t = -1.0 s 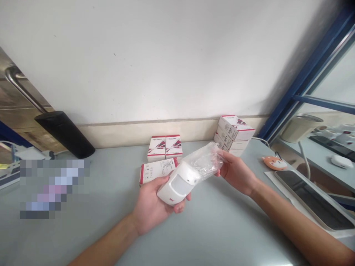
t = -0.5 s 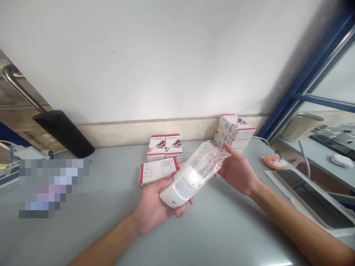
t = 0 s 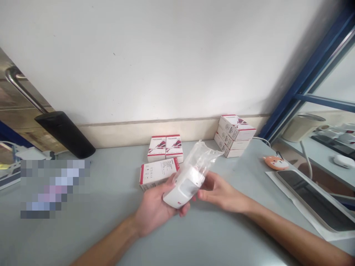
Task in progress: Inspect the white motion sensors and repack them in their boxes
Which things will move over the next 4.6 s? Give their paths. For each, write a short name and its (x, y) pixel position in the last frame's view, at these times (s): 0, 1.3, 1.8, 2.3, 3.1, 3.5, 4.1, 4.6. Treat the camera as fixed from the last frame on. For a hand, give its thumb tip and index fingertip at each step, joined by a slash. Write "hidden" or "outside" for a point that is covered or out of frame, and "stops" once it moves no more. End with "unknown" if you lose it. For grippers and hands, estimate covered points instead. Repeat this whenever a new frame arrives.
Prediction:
white motion sensor: (184, 188) (189, 181) (187, 181) (183, 178) (177, 173) (175, 172) (182, 173) (185, 178)
clear plastic bag: (195, 167) (189, 181) (188, 180) (185, 181) (180, 175) (178, 173) (185, 173) (183, 177)
left hand: (175, 181)/(191, 177) (193, 195)/(189, 177) (192, 192)/(186, 176) (188, 187)/(182, 170) (172, 171)/(173, 154) (173, 172)/(174, 155) (180, 177)/(177, 158) (180, 182)/(169, 171)
right hand: (201, 195)/(188, 184) (195, 201)/(191, 188) (195, 207)/(189, 189) (196, 200)/(195, 192) (200, 175)/(208, 185) (197, 178)/(196, 181) (204, 167)/(205, 168) (205, 169)/(198, 163)

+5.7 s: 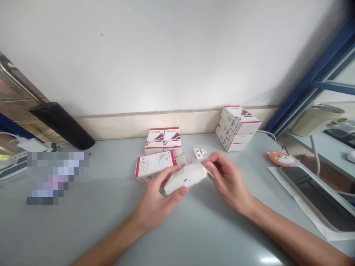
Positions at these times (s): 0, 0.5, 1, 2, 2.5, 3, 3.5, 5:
white motion sensor: (186, 178) (182, 184) (183, 169) (176, 191) (198, 150) (215, 139) (198, 142) (194, 142)
clear plastic bag: (187, 178) (182, 186) (181, 171) (176, 190) (198, 149) (217, 136) (200, 139) (196, 139)
red and white sensor box: (155, 166) (155, 166) (155, 166) (155, 166) (168, 171) (190, 168) (178, 167) (178, 170)
left hand: (186, 190)/(182, 171) (174, 171)/(185, 167) (159, 171)/(180, 160) (157, 159)/(172, 182) (167, 178)/(170, 168) (188, 173)/(189, 166) (184, 174)/(179, 169) (183, 173)/(176, 165)
right hand: (206, 163)/(208, 171) (196, 161)/(202, 172) (202, 156)/(207, 173) (194, 228)/(181, 172) (200, 167)/(208, 149) (208, 160)/(226, 153) (205, 165)/(206, 161) (203, 169)/(195, 164)

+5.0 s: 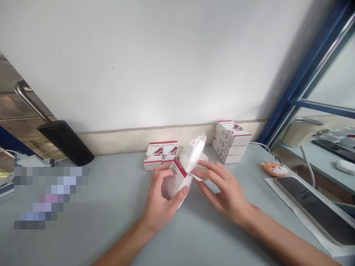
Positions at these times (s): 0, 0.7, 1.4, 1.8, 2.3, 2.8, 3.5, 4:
white motion sensor: (191, 155) (187, 155) (188, 165) (180, 187) (187, 183) hidden hidden hidden
clear plastic bag: (193, 152) (190, 153) (190, 163) (180, 186) (187, 183) hidden hidden hidden
red and white sensor box: (177, 182) (177, 178) (179, 184) (181, 194) (185, 191) (188, 196) (184, 195) (192, 195)
left hand: (183, 186)/(175, 178) (181, 183)/(173, 170) (184, 193)/(182, 167) (182, 198)/(180, 178) (196, 203)/(180, 175) (189, 196)/(188, 183) (194, 200)/(190, 186) (183, 196)/(186, 182)
right hand: (201, 181)/(193, 176) (204, 177)/(196, 161) (208, 189)/(194, 177) (211, 209)/(190, 198) (200, 194)/(195, 171) (201, 189)/(192, 174) (203, 192)/(201, 187) (209, 185)/(211, 185)

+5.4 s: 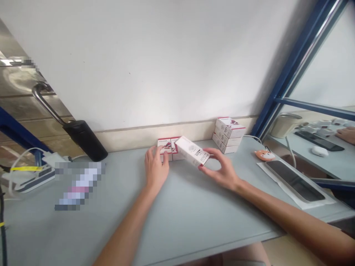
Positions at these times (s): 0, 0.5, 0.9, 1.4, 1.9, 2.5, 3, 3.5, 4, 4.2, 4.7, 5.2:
red and white sensor box: (192, 152) (165, 139) (166, 140) (183, 143) (200, 156) (208, 176) (198, 166) (196, 167) (189, 168) (190, 168) (190, 163) (191, 161)
small white mounting bracket: (202, 156) (202, 156) (202, 156) (202, 156) hidden hidden (201, 157) (205, 156) (201, 175) (203, 169) (194, 166) (193, 160)
left hand: (166, 154)/(166, 148) (158, 149)/(157, 145) (165, 151)/(159, 142) (171, 159)/(183, 151) (195, 178)/(204, 163) (211, 184)/(199, 152) (199, 176)/(200, 164) (201, 176)/(187, 170) (197, 176)/(188, 174) (197, 175)/(190, 174) (196, 176)/(190, 166) (195, 174)/(196, 159)
right hand: (201, 168)/(203, 152) (162, 152)/(155, 147) (199, 158)/(194, 150) (203, 150)/(199, 143) (207, 146)/(203, 140) (209, 149)/(203, 160) (202, 161)/(198, 150) (204, 157)/(203, 152) (196, 180)/(197, 165) (194, 167)/(195, 163) (190, 162)/(195, 163) (200, 155)/(198, 156)

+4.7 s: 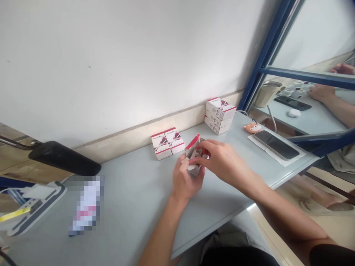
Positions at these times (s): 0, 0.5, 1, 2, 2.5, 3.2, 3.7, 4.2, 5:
red and white sensor box: (192, 157) (193, 154) (196, 153) (195, 150) (201, 152) (204, 148) (203, 149) (206, 150) (176, 140)
small white mounting bracket: (196, 158) (193, 152) (193, 153) (195, 153) (196, 153) (202, 153) hidden hidden hidden
left hand: (201, 167)/(194, 161) (199, 165)/(198, 153) (199, 165)/(200, 153) (197, 165)/(196, 146) (199, 164)/(194, 151) (191, 159)/(185, 148) (198, 162)/(198, 149) (199, 162)/(197, 148) (158, 153)/(157, 146)
right hand: (193, 158)/(198, 157) (201, 149)/(200, 150) (209, 149)/(196, 142) (216, 150)/(188, 146) (209, 143)/(203, 137) (211, 151)/(211, 128) (211, 155)/(210, 151) (211, 153)/(211, 152) (185, 156)/(176, 147)

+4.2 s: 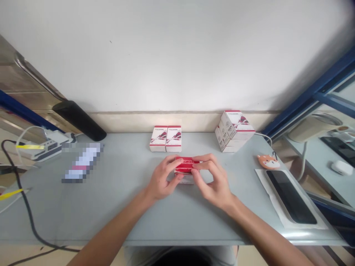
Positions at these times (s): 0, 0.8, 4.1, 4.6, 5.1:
red and white sensor box: (186, 169) (169, 141) (156, 131) stops
red and white sensor box: (245, 127) (245, 127) (243, 127) (243, 129) (184, 149)
left hand: (180, 175)/(182, 161) (148, 146)/(151, 139) unknown
right hand: (195, 172)/(194, 172) (173, 160)/(167, 149) (231, 131)/(240, 123) (233, 130)/(242, 123) (201, 151)/(196, 147)

